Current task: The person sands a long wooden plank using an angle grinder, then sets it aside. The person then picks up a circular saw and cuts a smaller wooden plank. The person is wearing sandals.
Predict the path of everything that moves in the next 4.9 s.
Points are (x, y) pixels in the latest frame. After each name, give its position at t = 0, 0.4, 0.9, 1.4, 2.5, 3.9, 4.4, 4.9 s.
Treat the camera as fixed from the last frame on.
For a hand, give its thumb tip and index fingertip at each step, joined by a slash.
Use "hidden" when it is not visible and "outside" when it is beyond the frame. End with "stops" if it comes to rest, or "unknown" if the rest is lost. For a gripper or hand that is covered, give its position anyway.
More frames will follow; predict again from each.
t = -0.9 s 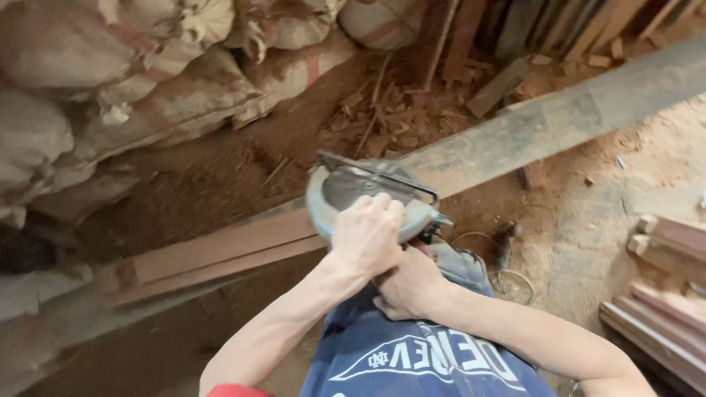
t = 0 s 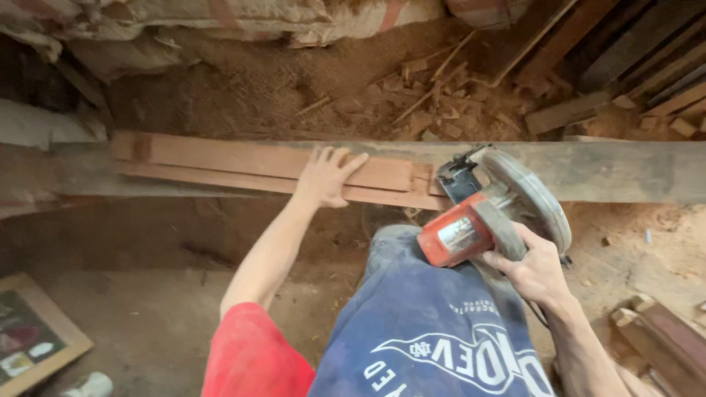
red and gray circular saw: (496, 215) (577, 243) (550, 165) (515, 135) (516, 123) (491, 119) (485, 113) (481, 106)
short notched reddish wooden plank: (281, 171) (344, 201) (365, 183) (378, 163) (382, 148) (372, 155) stops
left hand: (343, 204)/(367, 154) (397, 191)/(400, 133) (409, 173)/(391, 117) (412, 156)/(380, 119) (409, 157)/(382, 125) (400, 165)/(371, 127) (405, 172)/(374, 125) (404, 173)/(372, 127)
right hand: (488, 257)/(495, 227) (567, 269)/(572, 251) (530, 195)/(542, 177) (488, 171)/(494, 149) (496, 165)/(495, 142) (476, 168)/(475, 141) (470, 161)/(471, 134) (468, 152)/(468, 129)

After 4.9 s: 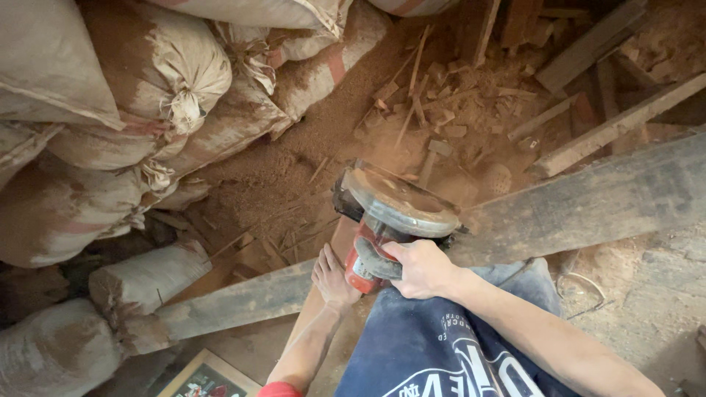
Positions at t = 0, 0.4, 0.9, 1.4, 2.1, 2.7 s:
red and gray circular saw: (389, 221) (382, 216) (369, 209) (355, 210) (405, 247) (348, 236)
short notched reddish wooden plank: (327, 278) (325, 282) (320, 298) (316, 311) (329, 285) (320, 301)
left hand: (370, 271)/(325, 244) (368, 269)/(325, 243) (376, 272)/(325, 243) (370, 269)/(325, 243) (354, 263)/(302, 238) (352, 270)/(325, 251)
right hand: (388, 279)/(383, 253) (386, 271)/(380, 249) (374, 263)/(368, 238) (362, 259)/(356, 229) (389, 281)/(401, 249) (328, 278)/(332, 254)

